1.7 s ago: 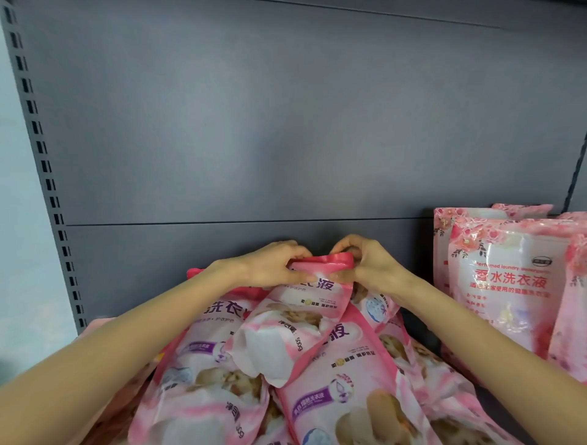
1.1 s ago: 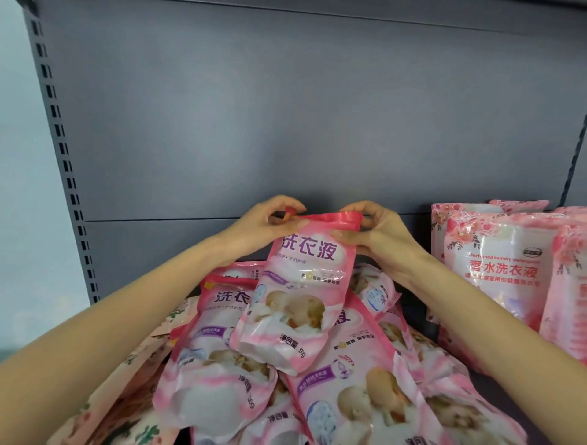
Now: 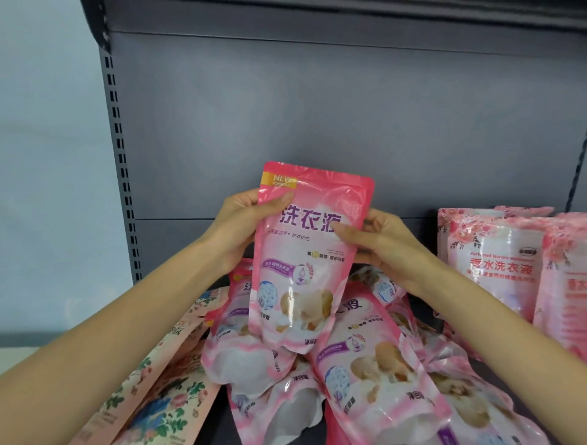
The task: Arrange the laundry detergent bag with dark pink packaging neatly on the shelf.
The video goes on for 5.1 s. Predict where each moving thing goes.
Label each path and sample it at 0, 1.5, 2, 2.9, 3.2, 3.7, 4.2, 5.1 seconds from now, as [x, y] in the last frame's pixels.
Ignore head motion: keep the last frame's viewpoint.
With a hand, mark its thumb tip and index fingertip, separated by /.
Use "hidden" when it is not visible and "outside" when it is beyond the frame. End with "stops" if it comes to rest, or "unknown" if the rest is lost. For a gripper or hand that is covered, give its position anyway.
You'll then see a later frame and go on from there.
dark pink detergent pouch: [305, 257] [263, 246] [269, 247] [259, 246] [258, 245] [257, 246] [259, 246] [268, 249]
dark pink detergent pouch: [371, 367] [366, 363] [365, 361] [371, 346] [368, 317] [356, 287] [348, 238] [337, 260]
left hand: [294, 199]/[297, 202] [246, 193]/[253, 195] [257, 209]/[265, 208] [247, 209]/[251, 209] [244, 208]/[248, 208] [246, 207]/[248, 209] [252, 182]/[251, 177] [265, 187]/[252, 184]
right hand: [333, 228]/[329, 216] [339, 302]/[347, 284] [351, 286]/[337, 281] [350, 294]/[344, 278] [353, 265]/[355, 255] [356, 232]/[363, 225] [361, 189]/[373, 185] [341, 217]/[345, 218]

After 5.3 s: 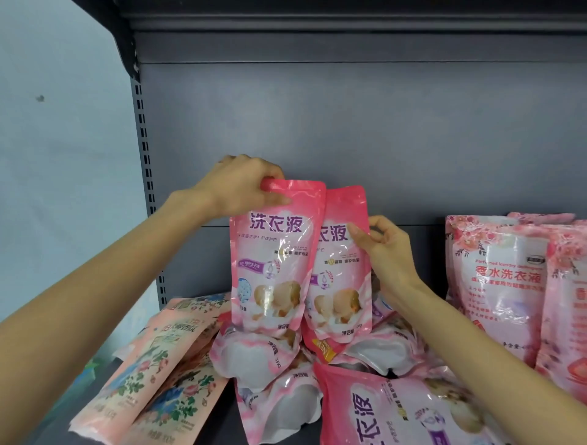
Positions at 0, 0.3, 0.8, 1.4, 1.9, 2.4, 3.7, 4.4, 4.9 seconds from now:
dark pink detergent pouch: [273, 256] [272, 257] [263, 256] [252, 256] [227, 255] [230, 257] [237, 262] [241, 262] [241, 265]
dark pink detergent pouch: [338, 264] [339, 263] [334, 265] [320, 257] [295, 244] [301, 246] [310, 255] [313, 258] [315, 261]
dark pink detergent pouch: [413, 413] [413, 413] [413, 413] [413, 413] [413, 413] [413, 413] outside [450, 434] [521, 374]
left hand: [292, 192]/[281, 185] [311, 193]/[312, 192] [292, 212]/[289, 206] [279, 205]/[265, 200] [250, 198]/[240, 198] [258, 201]/[243, 201] [270, 201]/[257, 198] [270, 199]/[257, 198] [275, 198]/[262, 197]
right hand: [347, 223]/[351, 224] [349, 223]/[352, 225] [339, 228]/[341, 226] [399, 233]/[387, 243] [333, 330]/[329, 308] [379, 320]/[378, 300] outside outside [501, 313]/[526, 345]

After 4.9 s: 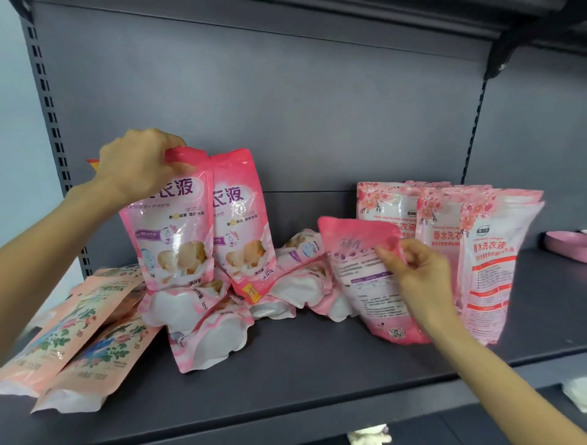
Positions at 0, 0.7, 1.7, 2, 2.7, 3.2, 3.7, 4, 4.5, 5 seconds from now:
dark pink detergent pouch: [168, 222] [171, 221] [173, 219] [195, 212] [241, 233] [271, 292] [270, 293] [277, 294] [295, 294] [302, 293]
dark pink detergent pouch: [240, 217] [243, 218] [243, 219] [263, 222] [310, 229] [337, 284] [353, 284] [358, 284] [377, 284] [384, 285]
dark pink detergent pouch: [376, 280] [401, 276] [410, 269] [421, 277] stops
left hand: [198, 159]/[186, 158] [201, 161]/[191, 161] [203, 154]/[187, 156] [232, 148]/[211, 147] [270, 155]/[259, 157] [305, 223]/[285, 222] [303, 227]/[265, 224] [289, 227]/[286, 225] [311, 222]/[304, 219] [307, 225]/[311, 222]
right hand: [375, 246]/[387, 265] [407, 226]/[405, 212] [395, 203]/[390, 187] [290, 212]/[299, 181] [294, 159]/[300, 158] [329, 217]/[330, 212] [368, 220]/[366, 216] [369, 220]/[365, 215] [369, 217]/[374, 219] [375, 219]/[376, 221]

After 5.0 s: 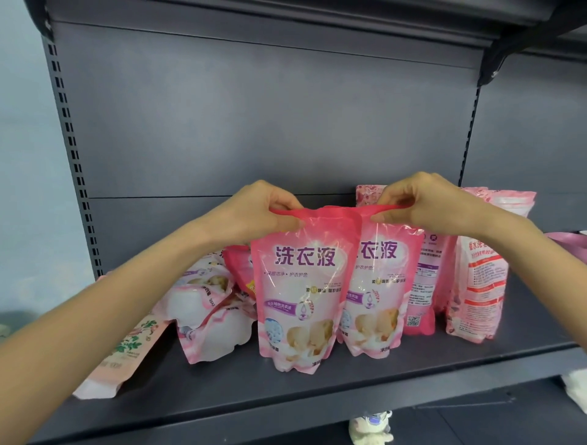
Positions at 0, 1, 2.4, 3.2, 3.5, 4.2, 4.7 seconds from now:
dark pink detergent pouch: [197, 289] [197, 289] [197, 289] [192, 278] [154, 248] [147, 224] [143, 219]
left hand: [307, 224]/[311, 221] [114, 259]/[147, 230] [209, 243]/[215, 243] [205, 237]/[198, 237] [191, 199]/[184, 202] [178, 181]/[181, 169] [176, 181]/[176, 174]
right hand: [370, 219]/[372, 221] [133, 237]/[147, 194] [205, 260]/[236, 233] [183, 247]/[230, 236] [197, 229]/[241, 212] [196, 208]/[201, 202] [192, 203]/[200, 199]

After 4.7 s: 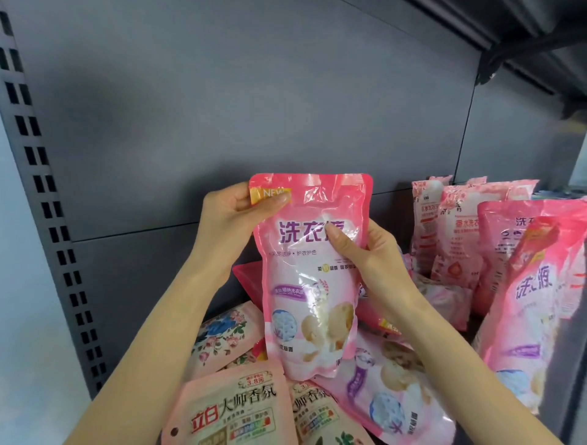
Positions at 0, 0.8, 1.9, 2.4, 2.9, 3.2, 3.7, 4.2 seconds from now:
dark pink detergent pouch: [310, 273] [302, 279] [305, 283] [342, 279] [372, 259] [368, 253] [363, 245] [364, 241]
dark pink detergent pouch: [393, 270] [393, 270] [374, 278] [402, 233] [412, 225] [419, 215] [425, 221] [457, 211]
left hand: [286, 197]/[287, 185] [273, 206]/[272, 195] [278, 214]/[276, 207] [282, 215]/[278, 211] [308, 199]/[302, 192] [309, 200]/[305, 194] [311, 206]/[297, 199] [316, 210]/[289, 201]
right hand: [330, 229]/[322, 220] [352, 251]/[346, 253] [385, 260]/[364, 248] [401, 196]/[408, 201] [398, 203]/[395, 202] [411, 190]/[405, 181] [412, 191]/[405, 184] [392, 200]/[381, 192]

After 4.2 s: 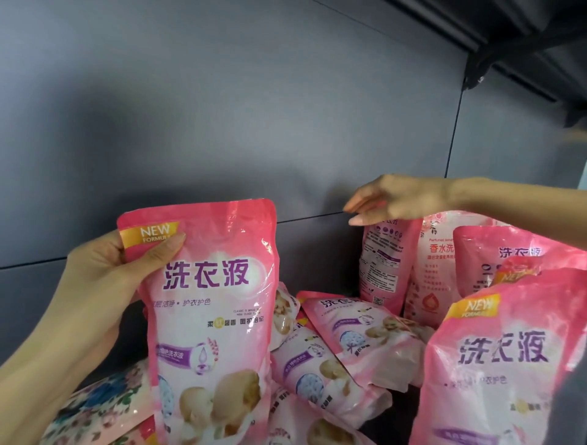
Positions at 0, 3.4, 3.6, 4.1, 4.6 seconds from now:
dark pink detergent pouch: [209, 321] [218, 335] stops
dark pink detergent pouch: [365, 338] [351, 272] [344, 278] [308, 284] [326, 291]
left hand: [179, 256]/[188, 232] [256, 246]/[252, 240] [246, 240]/[250, 235] [241, 240]/[241, 229] [242, 232]/[237, 228]
right hand: [350, 224]/[342, 212] [347, 229]/[360, 229] [329, 217]/[340, 227] [285, 212]/[286, 221] [310, 234]/[310, 235]

